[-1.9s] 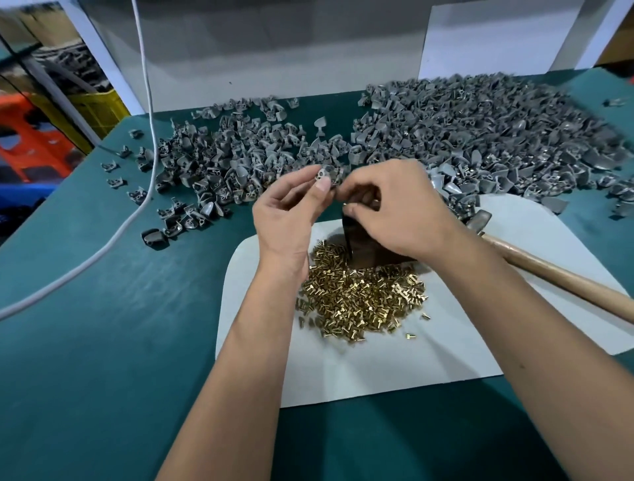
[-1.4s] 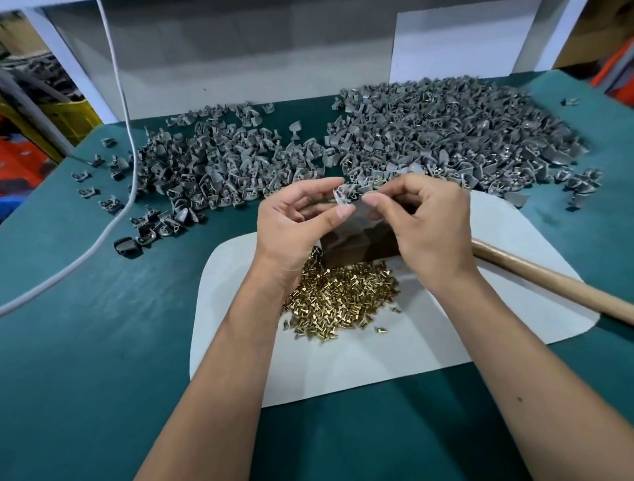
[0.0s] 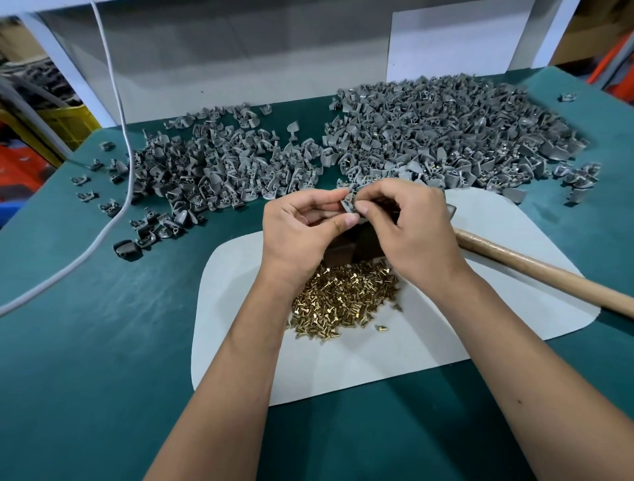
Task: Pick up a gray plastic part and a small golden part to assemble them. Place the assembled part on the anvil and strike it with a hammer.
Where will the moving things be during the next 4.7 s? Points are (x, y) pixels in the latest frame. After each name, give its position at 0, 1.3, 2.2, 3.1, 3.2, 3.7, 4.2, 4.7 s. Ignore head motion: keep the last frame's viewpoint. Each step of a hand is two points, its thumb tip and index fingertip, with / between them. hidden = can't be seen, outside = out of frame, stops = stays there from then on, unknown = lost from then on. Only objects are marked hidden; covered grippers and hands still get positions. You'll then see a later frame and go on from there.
hammer with wooden handle: (525, 266) (525, 266) (524, 267) (516, 238) (519, 225) (541, 237) (523, 241) (537, 226)
small gray plastic clip: (350, 203) (357, 204) (360, 216) stops
left hand: (354, 223)/(345, 194) (361, 219)/(356, 204) (349, 213)/(353, 205) (355, 224)/(354, 218) stops
right hand: (363, 202)/(356, 199) (371, 201)/(366, 200) (428, 228)/(448, 219) (389, 172)/(400, 198) (400, 150)/(400, 172) (378, 183)/(387, 197) (382, 164)/(389, 176) (379, 167)/(392, 185)

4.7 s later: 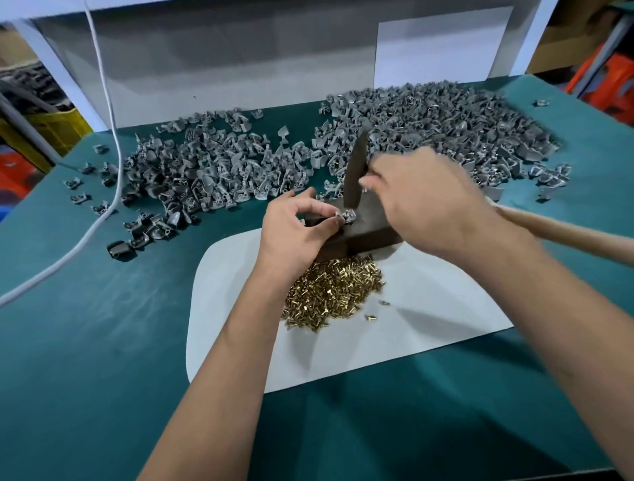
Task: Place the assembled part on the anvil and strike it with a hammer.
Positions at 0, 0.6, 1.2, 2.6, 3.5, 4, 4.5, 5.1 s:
hammer with wooden handle: (500, 214) (502, 209) (530, 234) (512, 260) (493, 254) (489, 227) (478, 216) (480, 222)
small gray plastic clip: (348, 216) (347, 216) (344, 218) (339, 201) (335, 215) (335, 217) (334, 216) (330, 217)
left hand: (342, 222)/(343, 215) (341, 223)/(342, 215) (334, 216)/(339, 213) (337, 205)/(343, 217) (330, 212)/(331, 208) (329, 213)/(330, 207) (328, 215)/(329, 211) (326, 216)/(328, 203)
right hand: (364, 166)/(377, 183) (366, 167)/(379, 182) (425, 194)/(436, 199) (336, 219)/(347, 220) (423, 224)/(444, 218) (384, 178)/(387, 192) (358, 179)/(365, 187) (359, 175)/(367, 186)

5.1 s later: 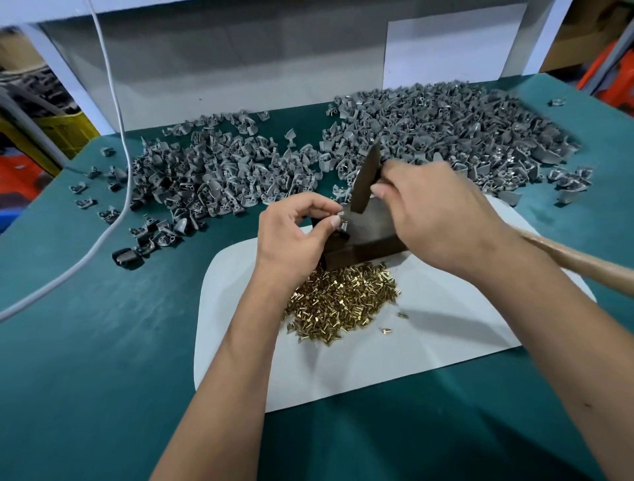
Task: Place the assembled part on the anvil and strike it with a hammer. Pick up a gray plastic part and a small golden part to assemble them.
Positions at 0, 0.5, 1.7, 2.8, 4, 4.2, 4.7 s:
hammer with wooden handle: (515, 236) (513, 234) (519, 229) (543, 256) (520, 264) stops
left hand: (337, 222)/(339, 209) (340, 226)/(341, 219) (333, 233)/(335, 224) (337, 226)/(344, 219) (282, 193)/(289, 198) (239, 194)/(245, 200) (234, 201)/(234, 198)
right hand: (373, 181)/(381, 192) (387, 173)/(393, 187) (370, 186)/(382, 197) (449, 253)/(459, 249) (352, 187)/(405, 187) (327, 180)/(365, 177) (300, 190)/(299, 189)

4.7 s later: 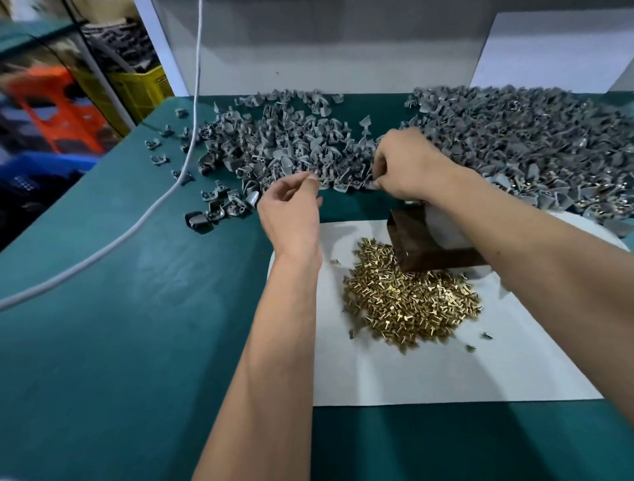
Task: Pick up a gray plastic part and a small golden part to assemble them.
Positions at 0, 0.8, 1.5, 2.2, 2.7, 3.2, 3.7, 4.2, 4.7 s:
small gray plastic clip: hidden (296, 184) (438, 195) (460, 205) (458, 205) (460, 210) (454, 201) (461, 199) (470, 197)
left hand: (314, 182)/(316, 179) (300, 198)/(298, 186) (424, 200)/(438, 178) (454, 214)/(455, 199) (451, 215)/(449, 202) (448, 220)/(456, 207) (444, 210)/(444, 198) (450, 208)/(453, 202) (468, 218)/(460, 186)
right hand: (378, 181)/(377, 180) (331, 252)/(337, 253) (454, 206)/(453, 198) (475, 200)/(470, 193) (470, 203)/(466, 197) (472, 207)/(463, 204) (471, 202)/(463, 197) (479, 197)/(476, 196) (487, 196)/(480, 193)

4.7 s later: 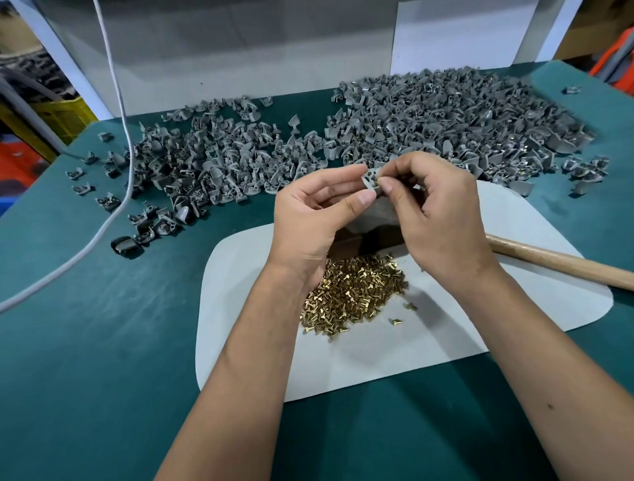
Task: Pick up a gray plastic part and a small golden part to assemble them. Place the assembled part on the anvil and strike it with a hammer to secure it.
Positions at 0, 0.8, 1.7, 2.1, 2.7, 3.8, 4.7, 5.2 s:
hammer with wooden handle: (535, 255) (535, 255) (553, 261) (579, 256) (557, 223) (564, 232) (560, 218) (587, 221)
small gray plastic clip: (371, 181) (369, 190) (373, 210) (366, 211) (368, 212) (367, 214) (366, 211) (366, 209)
left hand: (372, 201)/(362, 172) (373, 214)/(363, 185) (371, 213)/(374, 202) (357, 218)/(354, 207) (357, 216)/(362, 210) (358, 218)/(361, 209) (356, 218)/(358, 210) (357, 211)/(366, 207)
right hand: (386, 178)/(380, 176) (379, 191)/(375, 192) (453, 225)/(453, 216) (460, 227)/(476, 235) (411, 150)/(417, 177) (382, 172)/(392, 180) (389, 147)/(396, 156) (453, 195)/(464, 196)

